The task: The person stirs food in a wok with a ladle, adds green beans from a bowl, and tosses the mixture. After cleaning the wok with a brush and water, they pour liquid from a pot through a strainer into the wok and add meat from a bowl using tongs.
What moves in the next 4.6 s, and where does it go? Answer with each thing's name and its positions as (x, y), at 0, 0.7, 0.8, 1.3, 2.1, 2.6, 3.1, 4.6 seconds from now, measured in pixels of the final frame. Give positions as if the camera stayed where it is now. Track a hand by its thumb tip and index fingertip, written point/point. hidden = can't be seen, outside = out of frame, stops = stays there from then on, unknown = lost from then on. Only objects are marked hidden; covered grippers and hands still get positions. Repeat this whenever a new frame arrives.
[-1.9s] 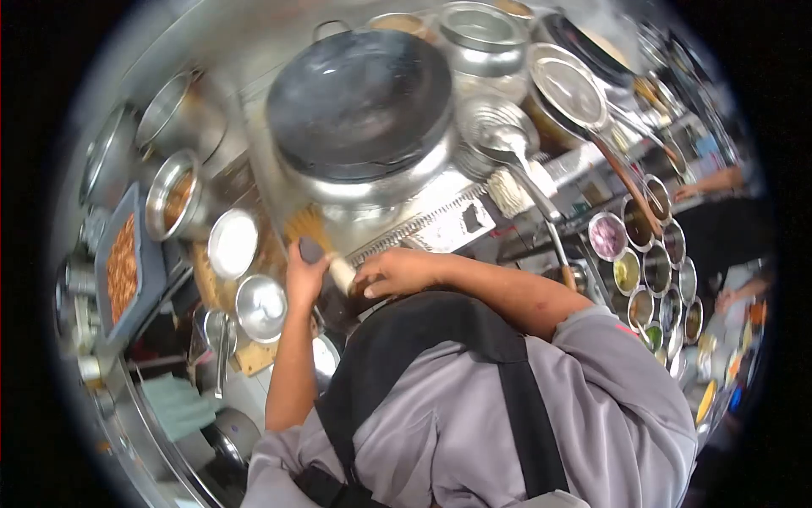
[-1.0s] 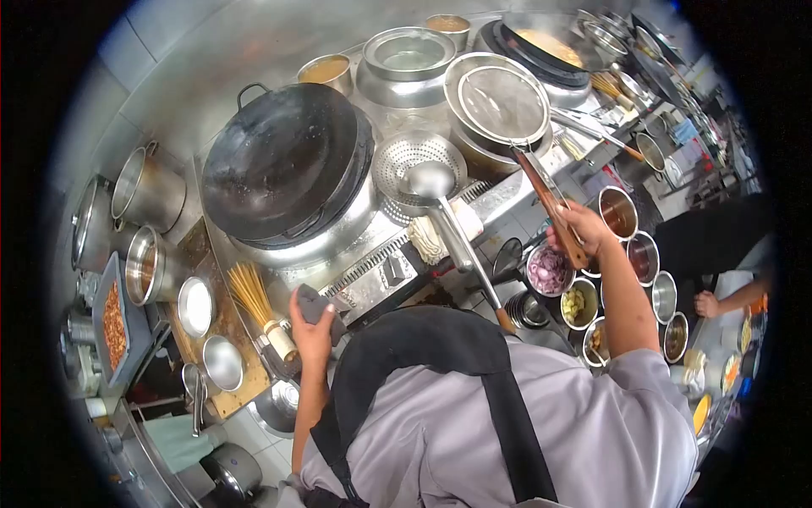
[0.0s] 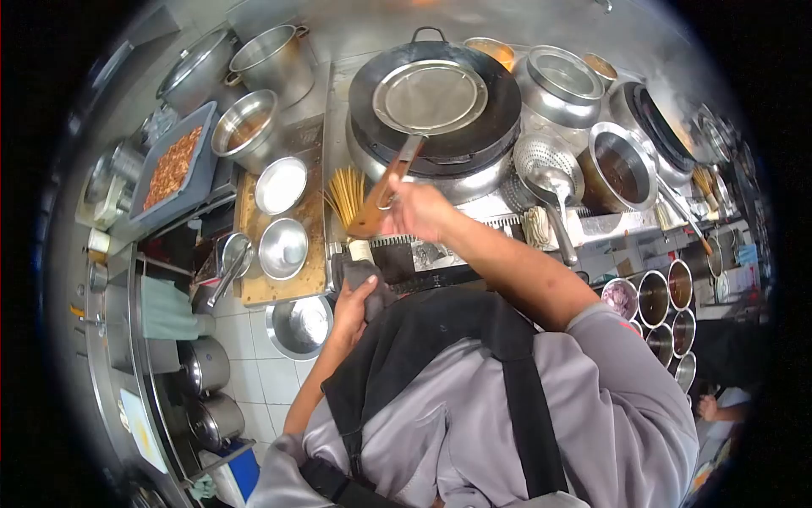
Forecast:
dark gray cloth: (364, 282) (492, 229) (522, 219) (566, 198) (594, 159) (596, 134) (531, 119) (531, 136)
mesh strainer with wooden handle: (429, 99) (447, 102) stops
fine sieve with wire handle: (430, 98) (450, 101) stops
stained steel oil pot: (618, 169) (618, 169) (618, 169) (611, 173) (612, 172) (617, 131) (570, 114) (547, 99)
left hand: (374, 279)/(372, 269) (491, 201)/(502, 216) (523, 192)/(532, 208) (575, 182)/(569, 187) (604, 160)/(597, 156) (604, 126)/(595, 122) (530, 103)/(528, 108) (519, 119)/(529, 124)
right hand: (392, 178)/(380, 194) (599, 269)/(594, 264) (642, 247)/(637, 248) (656, 189)/(654, 193) (653, 189)/(649, 190) (665, 115)/(660, 117) (597, 55)/(597, 59) (551, 34)/(546, 36)

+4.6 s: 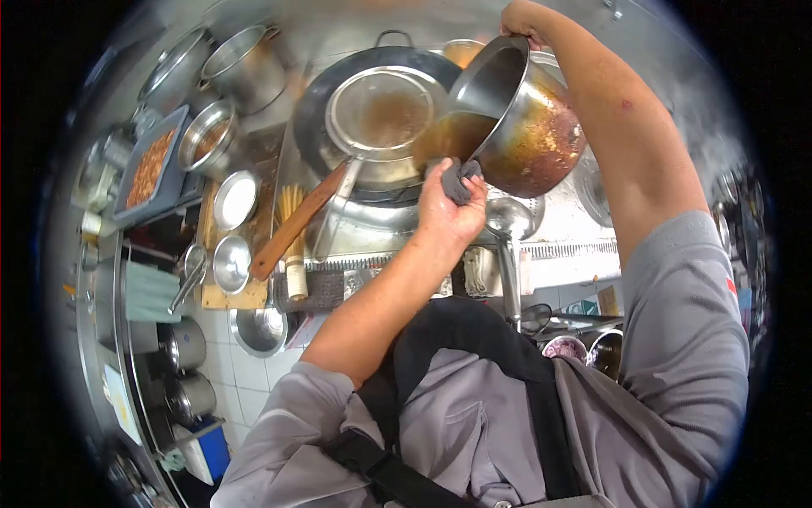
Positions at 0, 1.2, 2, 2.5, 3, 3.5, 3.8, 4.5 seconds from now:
dark gray cloth: (459, 180) (507, 257) (306, 263) (232, 265) stops
mesh strainer with wooden handle: (387, 114) (387, 114) (389, 115) (399, 117) (448, 85) (606, 190) (612, 193) (612, 193)
fine sieve with wire handle: (383, 110) (383, 110) (384, 119) (401, 115) (453, 93) (610, 200) stops
stained steel oil pot: (514, 121) (597, 201) (584, 216) stops
left hand: (447, 158)/(462, 163) (527, 249)/(520, 235) (239, 249)/(218, 234) (299, 252)/(310, 243) (401, 205)/(399, 200) (403, 208)/(401, 202) (398, 216)/(399, 200) (317, 285)/(314, 264)
right hand: (525, 41)/(519, 43) (628, 248)/(623, 246) (295, 204)/(301, 202) (362, 202)/(364, 205) (482, 253)/(469, 246) (607, 325)/(597, 319) (551, 400)/(534, 385) (467, 442)/(477, 438)

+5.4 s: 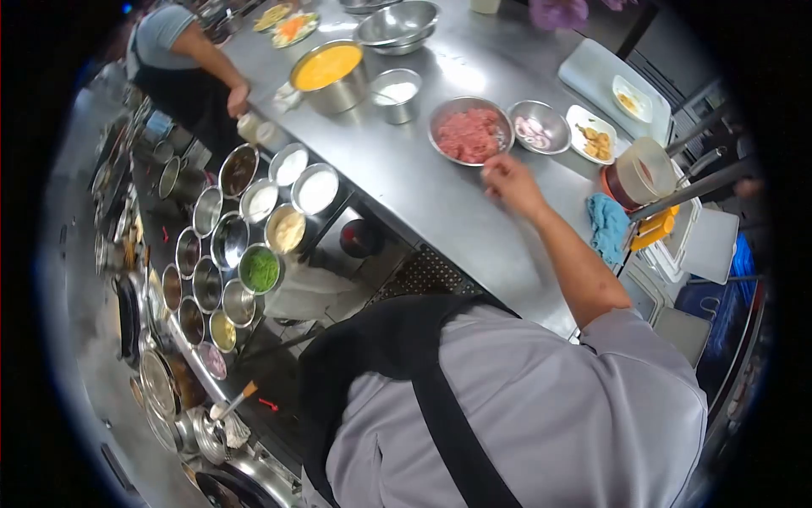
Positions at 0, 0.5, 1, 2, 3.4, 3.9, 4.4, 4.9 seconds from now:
mesh strainer with wooden handle: (157, 385) (157, 385) (157, 385) (161, 386) (205, 495) outside outside outside
small steel bowl: (539, 127) (545, 161) (533, 170) (366, 306) (176, 503) (199, 487) (283, 384) (437, 208)
sliced shallot rings: (534, 132) (541, 167) (528, 179) (367, 321) outside outside outside outside
left hand: (360, 316)/(357, 309) (363, 281)/(360, 277) (228, 348)/(231, 344) (169, 403)/(169, 392) outside outside (273, 473)/(276, 466) outside
right hand: (485, 177)/(483, 172) (567, 177)/(581, 170) (551, 188)/(549, 179) (401, 314)/(397, 299) (169, 493)/(168, 507) (200, 482)/(185, 478) (294, 369)/(287, 356) (471, 214)/(477, 199)

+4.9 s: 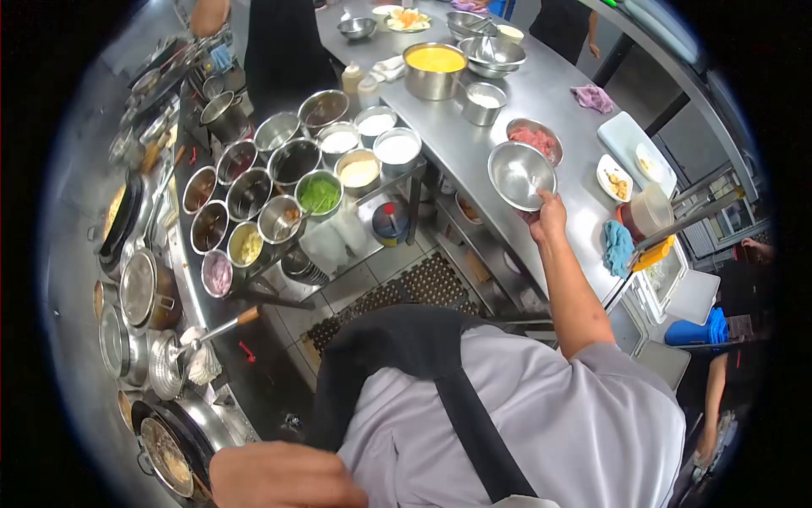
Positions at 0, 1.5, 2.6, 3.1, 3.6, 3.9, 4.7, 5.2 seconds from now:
long steel ladle: (175, 354) (175, 354) (175, 354) (175, 354) (175, 354) (173, 356) (136, 371) (148, 456)
small steel bowl: (521, 175) (508, 101) hidden hidden hidden hidden hidden hidden
steel bowl of raw meat: (535, 140) (527, 158) hidden hidden hidden hidden hidden hidden
left hand: outside (445, 373)/(453, 332) outside outside (199, 503)/(203, 488) (185, 493)/(188, 477) (194, 502)/(196, 485) (195, 502)/(192, 490)
right hand: (540, 190)/(542, 185) (537, 131)/(536, 142) (363, 331)/(362, 328) (319, 267)/(320, 265) (271, 299)/(277, 301) (237, 330)/(239, 323) (184, 342)/(180, 337) (173, 424)/(160, 420)

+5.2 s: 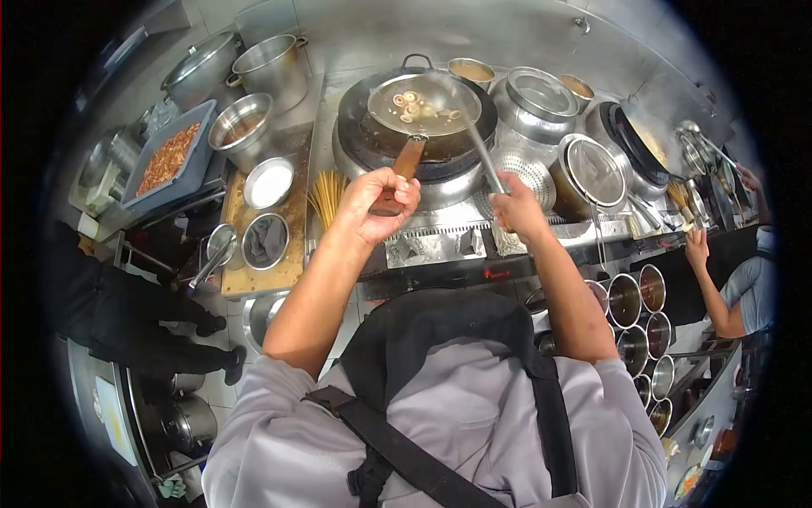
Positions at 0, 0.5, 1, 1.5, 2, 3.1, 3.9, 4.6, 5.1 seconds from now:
mesh strainer with wooden handle: (424, 105) (409, 114) (413, 115) (411, 108) (419, 106) (453, 59) (416, 121) (442, 110) (430, 102)
long steel ladle: (438, 89) (424, 81) (407, 89) (421, 9) (429, 21) (470, 54) (672, 173) hidden hidden
sliced shallot rings: (417, 108) (411, 113) (407, 119) (411, 114) (421, 111) (449, 43) (677, 188) outside outside
left hand: (399, 182)/(413, 183) (386, 181)/(399, 180) (383, 172)/(396, 174) (389, 183)/(398, 183) (391, 200)/(400, 185) (441, 205)/(441, 167) (420, 168)/(418, 166) (437, 128)/(441, 129) (444, 131)/(449, 129)
right hand: (493, 200)/(498, 173) (476, 190)/(479, 165) (469, 183)/(469, 161) (493, 163)/(498, 132) (500, 171)/(504, 141) (503, 159)/(510, 141) (653, 361)/(657, 349) outside outside

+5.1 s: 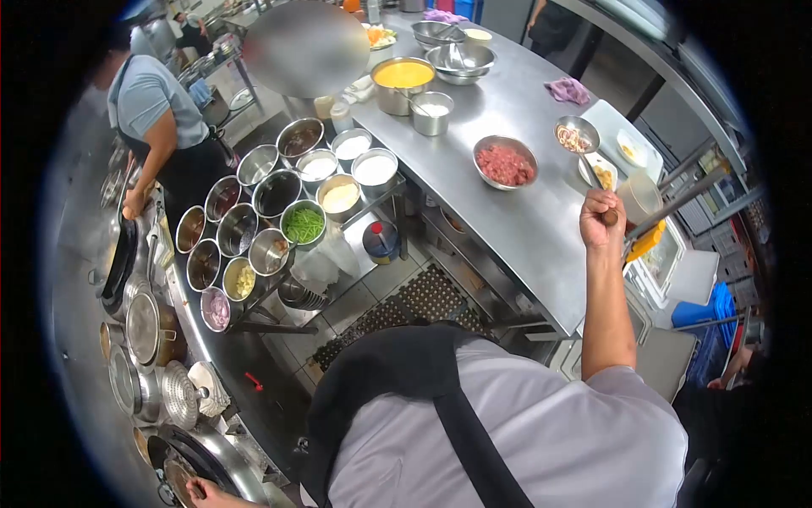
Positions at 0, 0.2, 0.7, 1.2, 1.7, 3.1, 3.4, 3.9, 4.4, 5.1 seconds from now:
mesh strainer with wooden handle: (181, 480) (186, 484) (187, 489) (185, 488) (189, 494) (188, 489) (188, 490) (191, 498) stops
long steel ladle: (576, 135) (549, 123) (539, 129) (539, 108) (552, 101) (550, 89) (551, 79) outside (520, 66) (552, 94)
sliced shallot rings: (574, 138) (544, 127) (533, 133) (533, 115) (547, 107) (539, 119) (539, 119) hidden hidden hidden
left hand: (184, 485)/(181, 483) (185, 487)/(181, 482) (189, 493)/(185, 488) (195, 495)/(193, 492) (198, 501)/(197, 499) (196, 504)/(192, 499) outside/(199, 504) outside/(215, 505) stops
right hand: (611, 190)/(612, 197) (587, 175)/(589, 181) (576, 174)/(579, 180) (593, 169)/(600, 176) (606, 161)/(607, 169) (556, 184)/(564, 167) (565, 155)/(565, 160) (574, 131)/(574, 145) (574, 148)/(575, 159) (568, 153)/(571, 154)

